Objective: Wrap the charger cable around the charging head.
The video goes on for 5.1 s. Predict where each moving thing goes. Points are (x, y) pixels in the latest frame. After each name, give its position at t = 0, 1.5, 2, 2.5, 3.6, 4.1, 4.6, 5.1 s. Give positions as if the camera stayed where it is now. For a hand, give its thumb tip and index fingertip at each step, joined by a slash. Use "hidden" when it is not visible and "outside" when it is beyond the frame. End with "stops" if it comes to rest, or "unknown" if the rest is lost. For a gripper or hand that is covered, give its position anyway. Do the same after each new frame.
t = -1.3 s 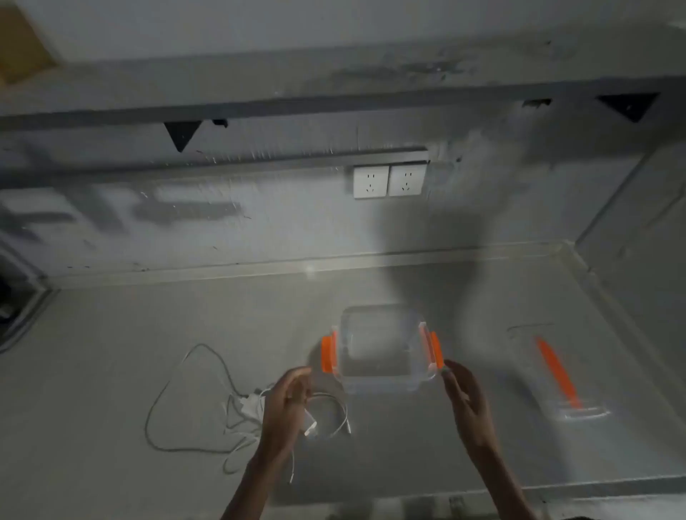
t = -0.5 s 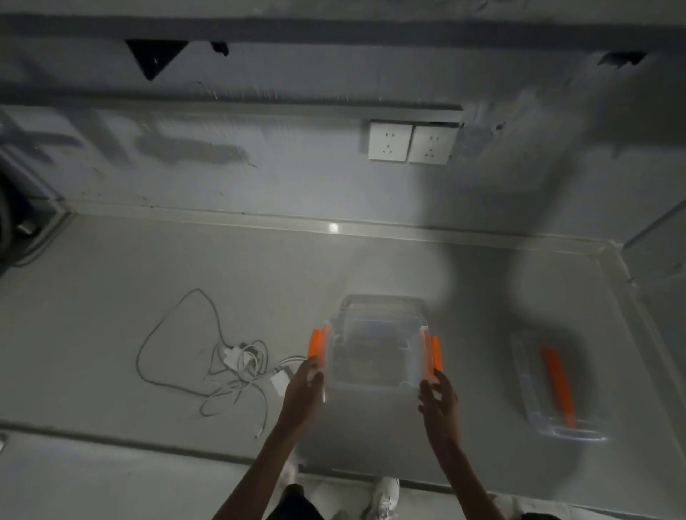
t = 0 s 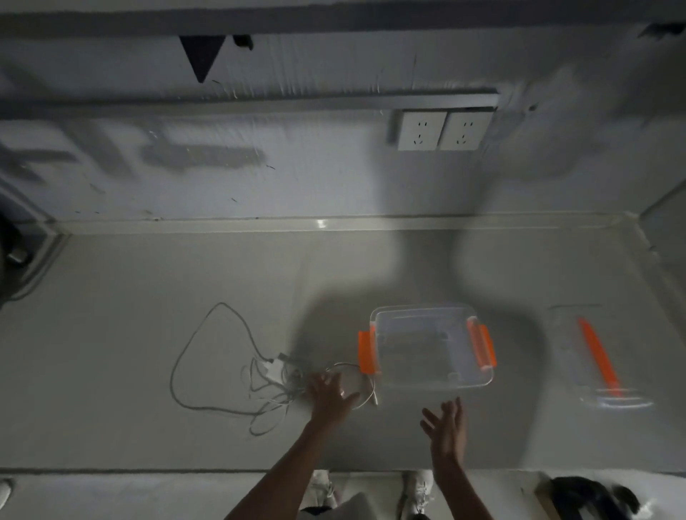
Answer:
small white charger with cable: (334, 392) outside (147, 176) (177, 217) outside hidden hidden hidden
right hand: (448, 406)/(458, 399) (230, 339)/(227, 348) (273, 207)/(254, 209) (274, 185)/(253, 177) (554, 248)/(561, 198) outside/(675, 264) (641, 240)/(633, 223) (595, 134)/(586, 101)

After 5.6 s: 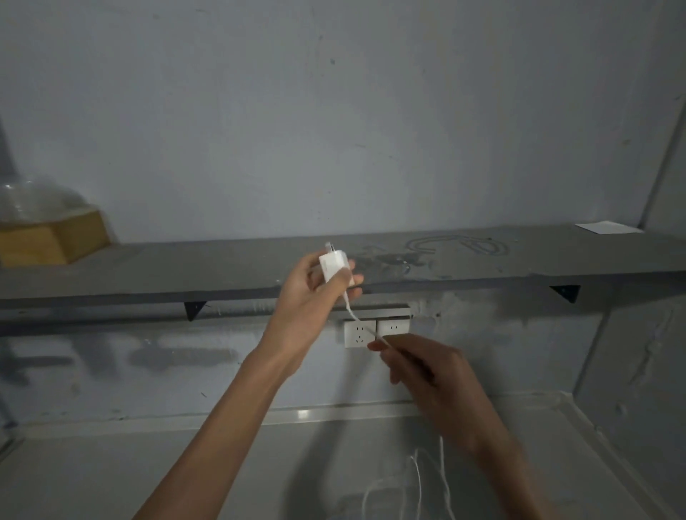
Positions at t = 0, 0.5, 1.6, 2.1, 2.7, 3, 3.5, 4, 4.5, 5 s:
small white charger with cable: (334, 266) (346, 284) (356, 280) (376, 312) (397, 328) (362, 267) (354, 286) (384, 341) (358, 306) (368, 328)
left hand: (350, 272)/(345, 253) (349, 285)/(342, 259) (354, 284)/(355, 268) (385, 315)/(380, 300) (396, 333)/(404, 303) (356, 272)/(362, 255) (352, 296)/(349, 267) (381, 342)/(392, 312) (349, 315)/(348, 289) (368, 334)/(372, 307)
right hand: (387, 349)/(371, 348) (409, 388)/(404, 396) (376, 366)/(360, 378) (397, 355)/(392, 354) (401, 301)/(402, 299) (363, 352)/(357, 371) (364, 412)/(346, 416) (401, 279)/(400, 274) (360, 367)/(344, 376) (424, 316)/(412, 314)

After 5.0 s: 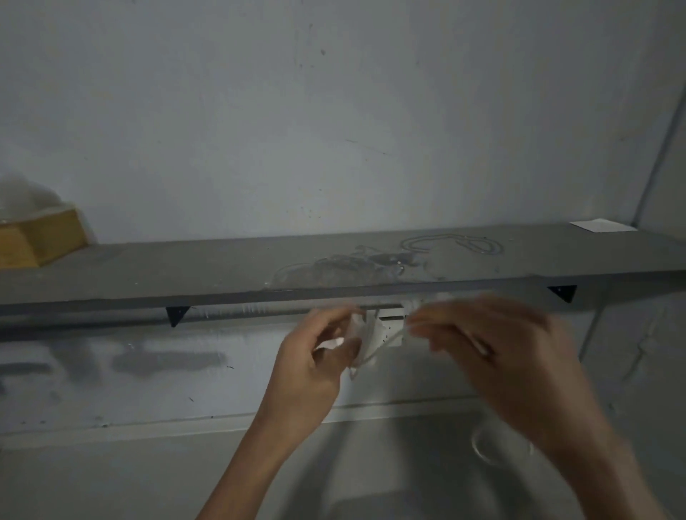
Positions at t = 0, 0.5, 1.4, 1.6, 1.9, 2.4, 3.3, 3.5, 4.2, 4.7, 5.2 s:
small white charger with cable: (362, 337) (363, 335) (387, 362) (371, 341) (341, 299) (335, 297) (341, 316) (328, 309) (387, 351) (390, 362) (342, 325)
left hand: (362, 341)/(367, 312) (355, 339)/(360, 307) (380, 366)/(392, 335) (364, 345)/(371, 312) (336, 307)/(343, 282) (333, 298)/(330, 276) (335, 321)/(336, 297) (320, 310)/(318, 290) (385, 358)/(389, 322) (377, 364)/(389, 330) (335, 331)/(336, 311)
right hand: (423, 326)/(410, 323) (370, 325)/(378, 346) (405, 300)/(402, 296) (385, 312)/(383, 325) (349, 346)/(338, 372) (345, 395)/(326, 387) (344, 347)/(336, 357) (329, 405)/(309, 380) (376, 297)/(381, 298) (381, 302)/(384, 304) (329, 409)/(317, 398)

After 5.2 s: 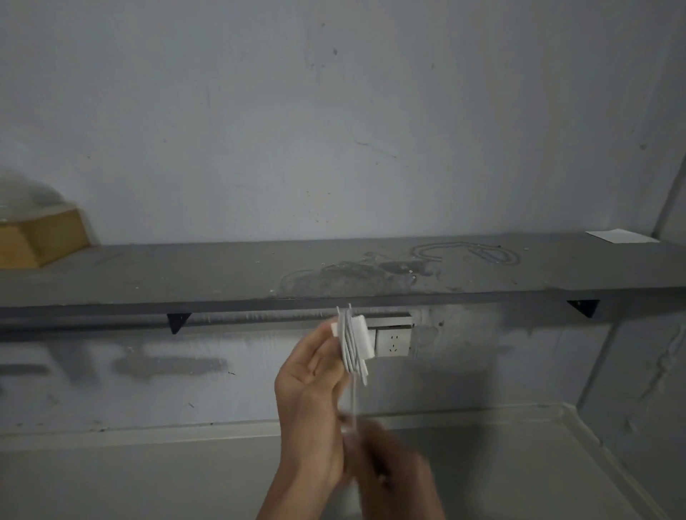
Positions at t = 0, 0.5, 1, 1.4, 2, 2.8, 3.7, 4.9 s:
small white charger with cable: (354, 340) (396, 401) (351, 392) (350, 375) (361, 408) (354, 457) (344, 464) (355, 464)
left hand: (346, 346)/(346, 324) (384, 399)/(394, 370) (356, 398)/(352, 362) (342, 385)/(347, 351) (369, 403)/(357, 381) (342, 438)/(345, 418) (340, 432)/(350, 446) (344, 429)/(362, 438)
right hand: (339, 432)/(327, 421) (424, 341)/(432, 339) (363, 374)/(356, 383) (362, 387)/(353, 390) (389, 434)/(380, 430) (371, 443)/(373, 442) (384, 507)/(380, 497) (371, 459)/(376, 441)

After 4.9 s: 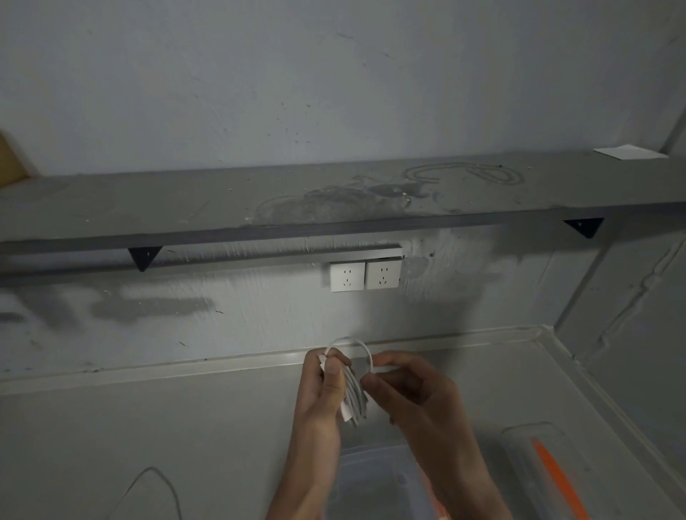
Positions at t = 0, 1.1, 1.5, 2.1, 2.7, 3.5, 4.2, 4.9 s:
small white charger with cable: (347, 390) (338, 421) (328, 427) (301, 354) (278, 349) (383, 369) (373, 411) outside
left hand: (334, 358)/(354, 365) (342, 406)/(348, 392) (341, 405)/(343, 403) (315, 356)/(308, 329) (296, 338)/(266, 300) (387, 365)/(368, 344) (386, 422)/(364, 415) outside/(361, 512)
right hand: (364, 385)/(369, 368) (361, 417)/(351, 420) (348, 428)/(343, 424) (319, 367)/(319, 336) (314, 356)/(316, 337) (437, 370)/(433, 374) (387, 402)/(384, 382) outside/(377, 509)

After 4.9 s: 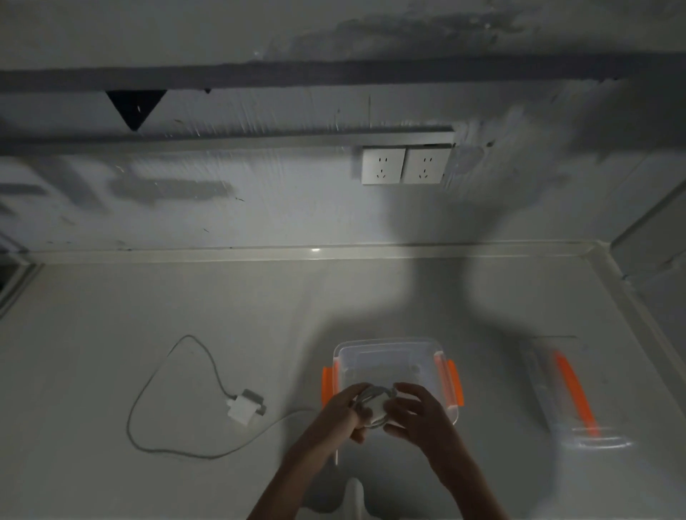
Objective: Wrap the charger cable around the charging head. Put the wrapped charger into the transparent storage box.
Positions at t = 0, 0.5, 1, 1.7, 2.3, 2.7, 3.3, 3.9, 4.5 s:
small white charger with cable: (374, 406) (369, 379) (373, 374) (363, 376) (363, 376) (360, 379) (360, 379) (360, 379) hidden
larger square white charger with cable: (243, 410) (243, 410) (243, 410) (243, 410) (243, 410) (243, 410) (233, 438) (167, 279) hidden
left hand: (368, 413)/(377, 393) (357, 384)/(367, 360) (335, 374)/(335, 353) (335, 375)/(337, 354) (338, 361)/(339, 353) (285, 381)/(289, 374) (230, 494)/(229, 439) (166, 276)/(210, 272) outside
right hand: (386, 411)/(392, 393) (377, 379)/(379, 375) (377, 375)/(378, 375) (367, 380)/(370, 381) (372, 384)/(369, 381) (385, 367)/(385, 355) (281, 447)/(274, 436) (234, 276)/(245, 245) outside/(549, 26)

